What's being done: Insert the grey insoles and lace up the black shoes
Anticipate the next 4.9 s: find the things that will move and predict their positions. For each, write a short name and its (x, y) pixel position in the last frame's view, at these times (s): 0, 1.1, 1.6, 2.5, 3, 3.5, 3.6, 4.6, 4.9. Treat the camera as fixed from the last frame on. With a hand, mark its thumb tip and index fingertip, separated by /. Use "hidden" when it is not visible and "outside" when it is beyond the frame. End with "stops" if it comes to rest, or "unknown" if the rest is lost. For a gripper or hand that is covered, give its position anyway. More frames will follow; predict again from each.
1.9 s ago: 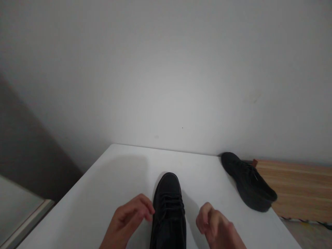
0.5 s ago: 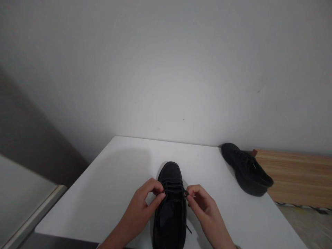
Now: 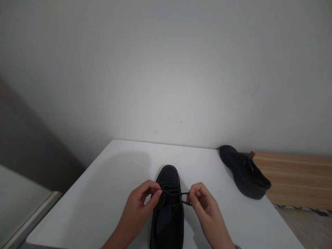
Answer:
left hand: (161, 191)/(161, 195) (161, 194)/(163, 196) (159, 194)/(160, 196) (160, 193)/(159, 197) (160, 193)/(159, 198) (159, 192)/(158, 197) stops
right hand: (190, 190)/(190, 198) (181, 193)/(180, 195) (182, 190)/(182, 196) (183, 191)/(183, 197) (182, 192)/(183, 197) (182, 192)/(182, 197) (184, 191)/(185, 197) (186, 191)/(185, 196) (186, 190)/(186, 194)

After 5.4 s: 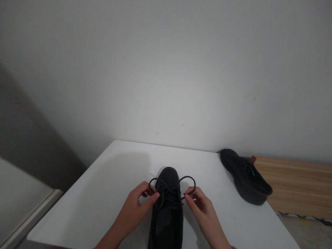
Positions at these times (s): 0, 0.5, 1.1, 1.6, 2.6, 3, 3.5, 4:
left hand: (157, 191)/(155, 196) (146, 184)/(144, 187) (145, 186)/(146, 199) (158, 191)/(160, 193) (157, 190)/(157, 192) (158, 188)/(158, 191) (156, 190)/(155, 193) (150, 178)/(149, 183)
right hand: (186, 194)/(185, 197) (201, 188)/(200, 192) (205, 189)/(199, 196) (180, 192)/(180, 194) (182, 190)/(183, 194) (185, 190)/(185, 193) (185, 190)/(184, 194) (199, 181)/(197, 184)

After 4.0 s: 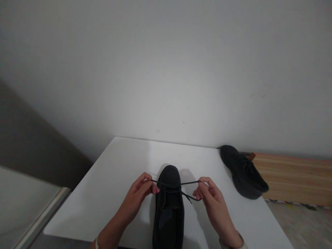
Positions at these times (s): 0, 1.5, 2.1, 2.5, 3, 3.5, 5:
black shoelace: (172, 186) (171, 187) (173, 181) (168, 171) hidden (125, 140) (80, 206)
left hand: (153, 179)/(152, 183) (161, 185)/(164, 185) (163, 183)/(165, 185) (165, 170)/(168, 172) (117, 144)/(119, 143) (98, 121)/(95, 117) (84, 170)/(83, 167)
right hand: (200, 182)/(197, 184) (182, 185)/(180, 186) (183, 180)/(182, 183) (169, 194)/(166, 182) (164, 193)/(160, 190) (192, 161)/(187, 167) (170, 183)/(164, 184)

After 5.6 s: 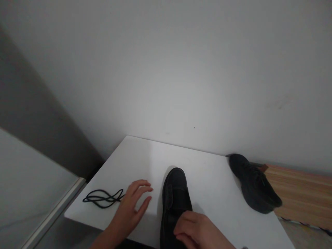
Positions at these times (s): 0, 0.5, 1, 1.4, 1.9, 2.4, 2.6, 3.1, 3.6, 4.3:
grey insole: hidden hidden hidden hidden (186, 220) hidden (122, 211) (104, 196) (103, 192) (108, 188)
left hand: (146, 197)/(152, 189) (162, 211)/(176, 188) (165, 209)/(177, 189) (177, 230)/(178, 196) (173, 209)/(178, 210) (161, 207)/(170, 211) (102, 210)/(111, 201) (79, 212)/(85, 219) (91, 208)/(87, 215) (172, 217)/(168, 190)
right hand: (179, 232)/(173, 240) (171, 221)/(165, 228) (174, 220)/(168, 224) (182, 218)/(173, 209) (183, 217)/(179, 216) (180, 214)/(186, 196) (179, 209)/(184, 191) (179, 208)/(178, 194) (190, 207)/(191, 193) (205, 219)/(203, 211)

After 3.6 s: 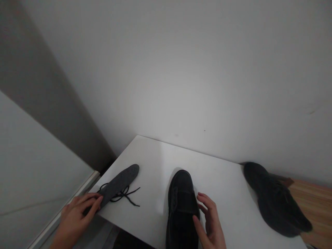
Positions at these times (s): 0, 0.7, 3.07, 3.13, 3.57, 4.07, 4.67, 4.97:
black shoe: (183, 211) (184, 213) hidden (128, 151) stops
black shoe: (276, 201) (276, 201) (276, 201) (276, 201) (270, 203) (237, 206) (189, 211) (188, 213)
left hand: (103, 201)/(100, 207) (178, 222)/(175, 194) unknown
right hand: (197, 215)/(199, 199) (214, 230)/(212, 221) unknown

